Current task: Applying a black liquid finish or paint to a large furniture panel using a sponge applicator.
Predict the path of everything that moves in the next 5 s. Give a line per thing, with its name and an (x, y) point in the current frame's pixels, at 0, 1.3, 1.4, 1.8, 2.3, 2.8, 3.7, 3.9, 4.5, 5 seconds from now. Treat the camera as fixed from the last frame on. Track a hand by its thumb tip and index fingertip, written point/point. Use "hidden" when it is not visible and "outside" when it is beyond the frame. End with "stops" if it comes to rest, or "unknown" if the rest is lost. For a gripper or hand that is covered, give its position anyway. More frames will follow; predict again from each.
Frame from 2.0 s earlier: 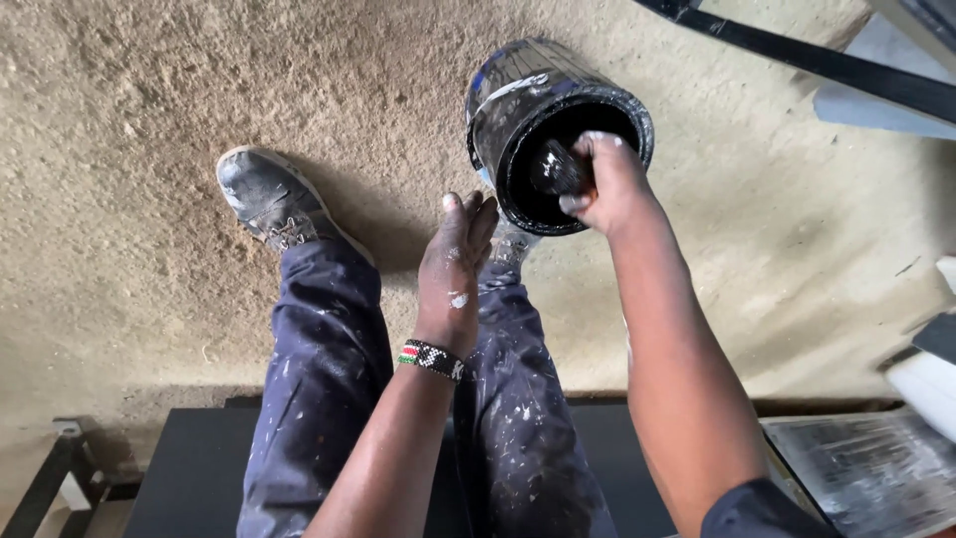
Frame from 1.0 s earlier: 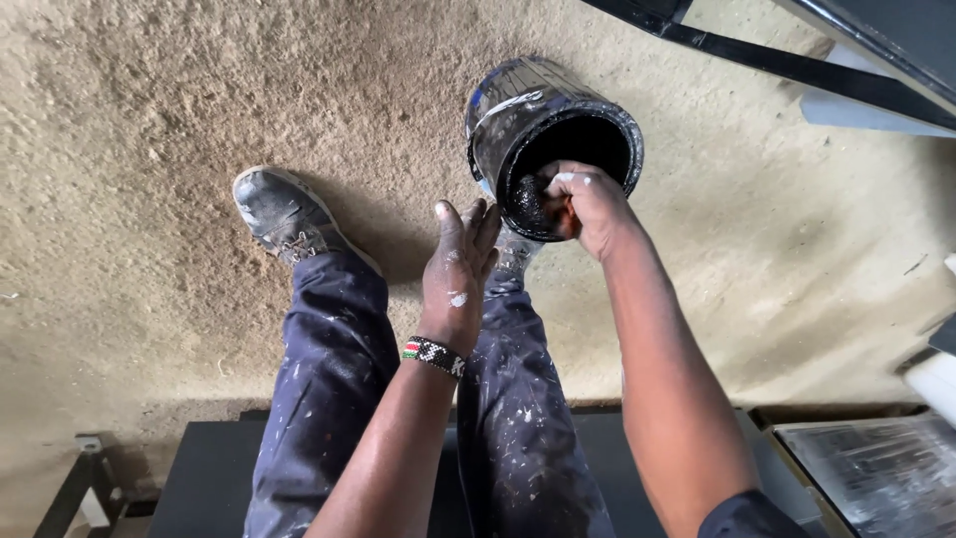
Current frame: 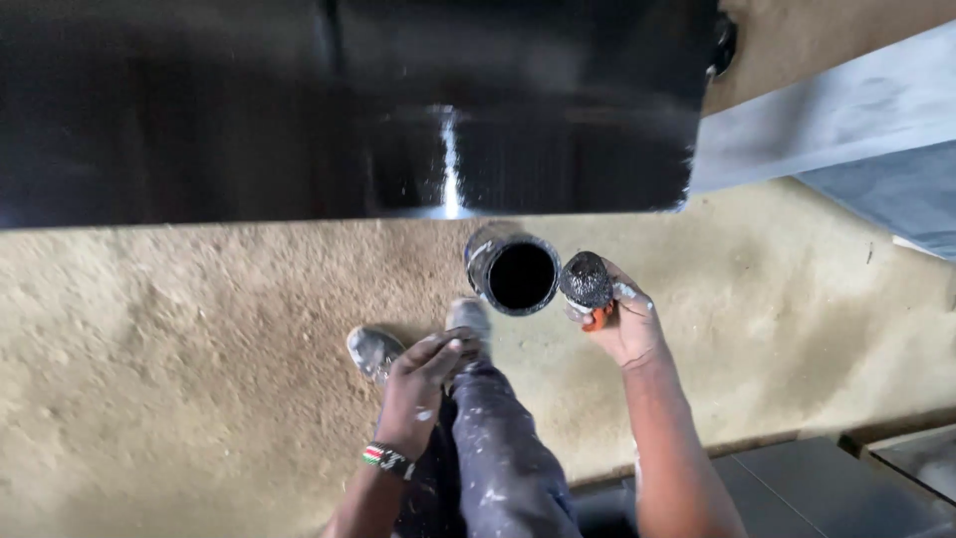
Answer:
orange sponge applicator with black-soaked tip: (587, 287) (549, 122) (620, 149) (625, 150) (648, 141) (440, 113) (586, 67) (718, 103) (614, 45) (494, 18)
left hand: (460, 345)/(471, 336) (533, 10)/(542, 26) (529, 3)/(539, 20) outside/(516, 8) outside outside outside outside outside outside
right hand: (609, 290)/(583, 263) (529, 111)/(544, 113) (607, 132)/(612, 137) (629, 143)/(628, 132) (641, 126)/(635, 123) (444, 106)/(446, 65) (569, 57)/(572, 56) (727, 92)/(722, 91) (594, 35)/(596, 38) (479, 15)/(480, 7)

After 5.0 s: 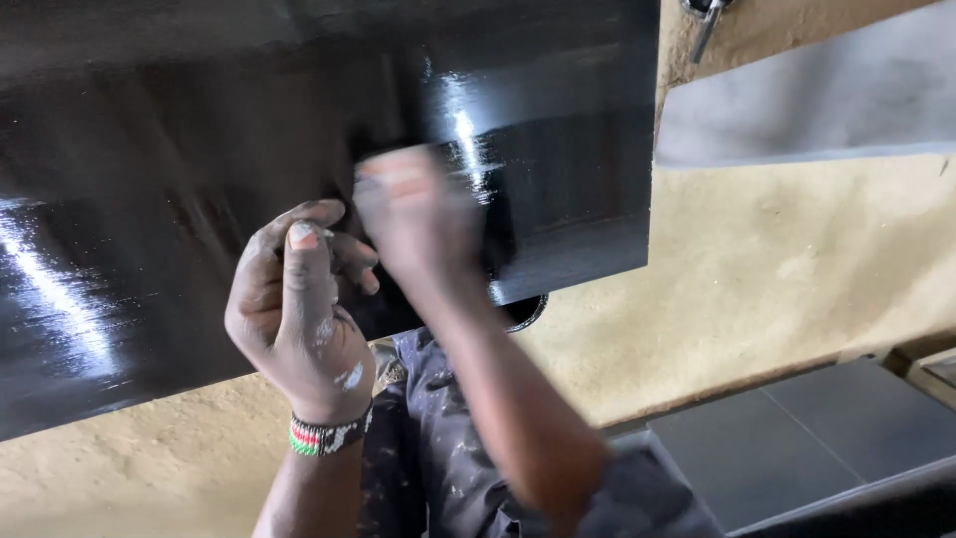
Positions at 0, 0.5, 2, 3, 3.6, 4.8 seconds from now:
orange sponge applicator with black-soaked tip: (391, 175) (506, 353) (492, 304) (567, 346) (468, 120) (536, 122)
left hand: (300, 230)/(332, 217) (443, 386)/(443, 425) (459, 326)/(459, 315) (450, 365)/(466, 370) (305, 243)/(340, 244) (257, 155)/(305, 195)
right hand: (372, 183)/(375, 165) (507, 346)/(502, 340) (498, 301)/(494, 297) (589, 330)/(565, 316) (466, 115)/(463, 106) (515, 119)/(514, 111)

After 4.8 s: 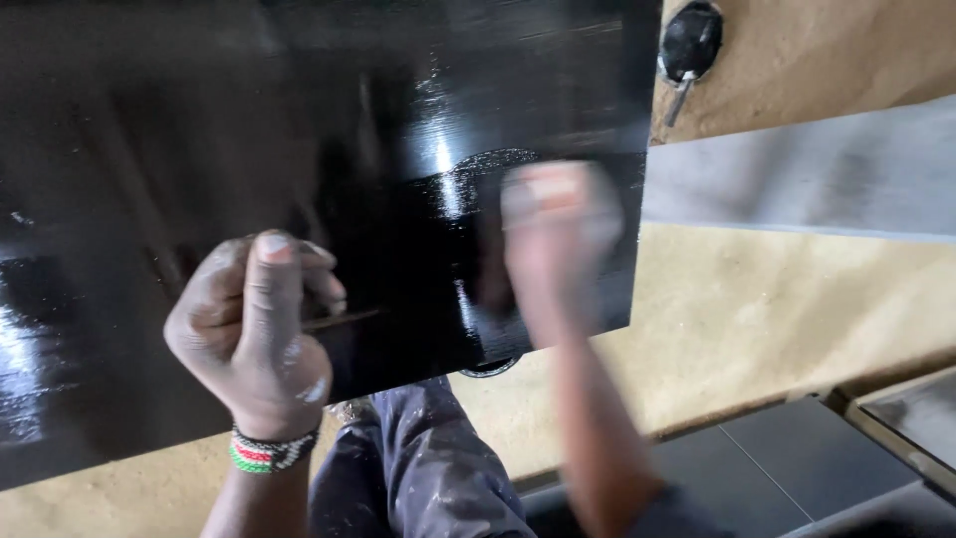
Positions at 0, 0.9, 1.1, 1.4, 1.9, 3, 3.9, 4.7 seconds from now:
orange sponge applicator with black-soaked tip: (544, 188) (598, 154) (306, 165) (669, 120) (498, 105) (482, 318) (479, 346) (479, 361)
left hand: (275, 235)/(320, 272) (169, 205)/(214, 284) (233, 199)/(293, 259) (217, 188)/(273, 260) (311, 201)/(346, 276) (442, 381)/(440, 368) (435, 373)/(436, 363) (425, 407)/(432, 395)
right hand: (523, 183)/(522, 176) (584, 153)/(595, 136) (316, 179)/(308, 165) (677, 93)/(678, 96) (479, 109)/(482, 96) (477, 330)/(479, 320) (484, 335)/(487, 336) (478, 337)/(477, 355)

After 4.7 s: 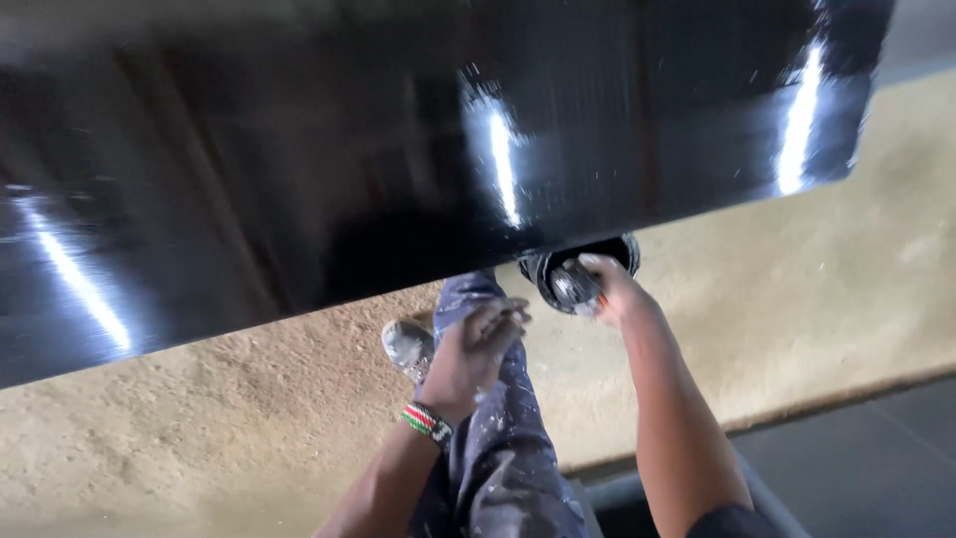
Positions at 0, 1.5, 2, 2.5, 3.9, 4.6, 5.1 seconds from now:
orange sponge applicator with black-soaked tip: (577, 285) outside outside outside outside outside outside
right hand: (575, 255)/(574, 277) outside outside outside outside outside outside

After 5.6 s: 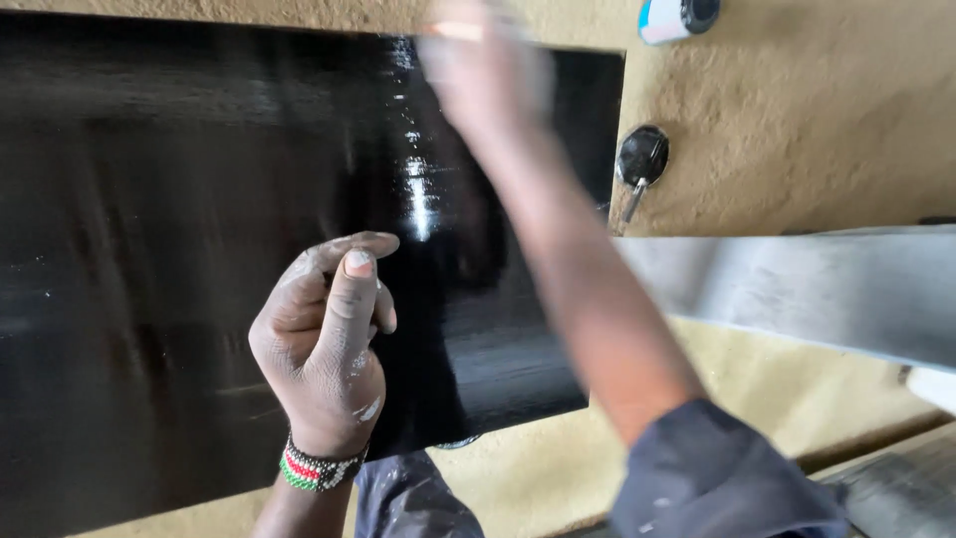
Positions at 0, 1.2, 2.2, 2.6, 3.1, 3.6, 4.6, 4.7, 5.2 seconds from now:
orange sponge applicator with black-soaked tip: (448, 33) (35, 88) (440, 535) (536, 446) (605, 195) (258, 237) (489, 419) (507, 398) (496, 402)
black paint bucket: (457, 444) (457, 444) (457, 444) (457, 444) (457, 444) (457, 444) (457, 444) (457, 444) (435, 434)
left hand: (359, 254)/(389, 261) (226, 387)/(269, 371) outside outside/(402, 500) (462, 382)/(455, 347) (334, 443)/(343, 416) (378, 483)/(384, 462) (408, 448)/(398, 423) (412, 430)/(409, 417)
right hand: (443, 43)/(444, 40) (37, 42)/(80, 112) (448, 530)/(444, 527) (542, 437)/(544, 438) (616, 185)/(615, 188) (266, 223)/(273, 226) (490, 420)/(490, 424) (509, 395)/(511, 401) (498, 399)/(503, 400)

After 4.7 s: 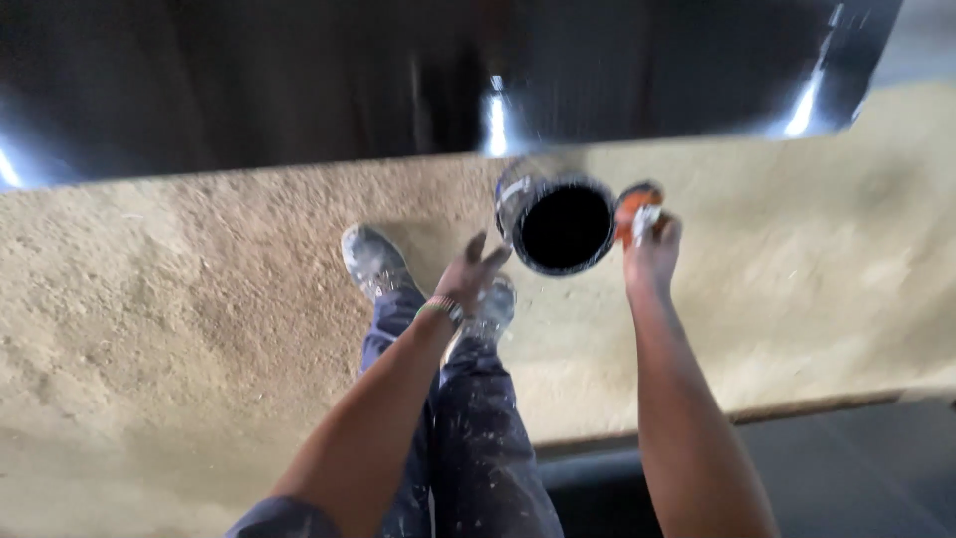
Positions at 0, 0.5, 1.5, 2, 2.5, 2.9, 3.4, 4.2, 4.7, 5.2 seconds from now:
orange sponge applicator with black-soaked tip: (638, 214) (624, 215) (434, 251) (470, 225) (428, 269) (430, 285) (431, 277) (429, 269) (430, 255) (452, 238)
black paint bucket: (556, 218) (548, 224) (421, 243) stops
left hand: (504, 260)/(489, 237) (513, 227)/(504, 227) (351, 344)/(362, 328) (358, 339)/(372, 324) (339, 330)/(358, 316) stops
right hand: (643, 208)/(644, 217) (629, 209)/(633, 213) (428, 247)/(434, 238) (477, 217)/(477, 221) (432, 257)/(434, 256) (424, 271)/(420, 267) (418, 273)/(427, 265) (428, 260)/(431, 257) (430, 257)/(432, 249) (444, 233)/(448, 241)

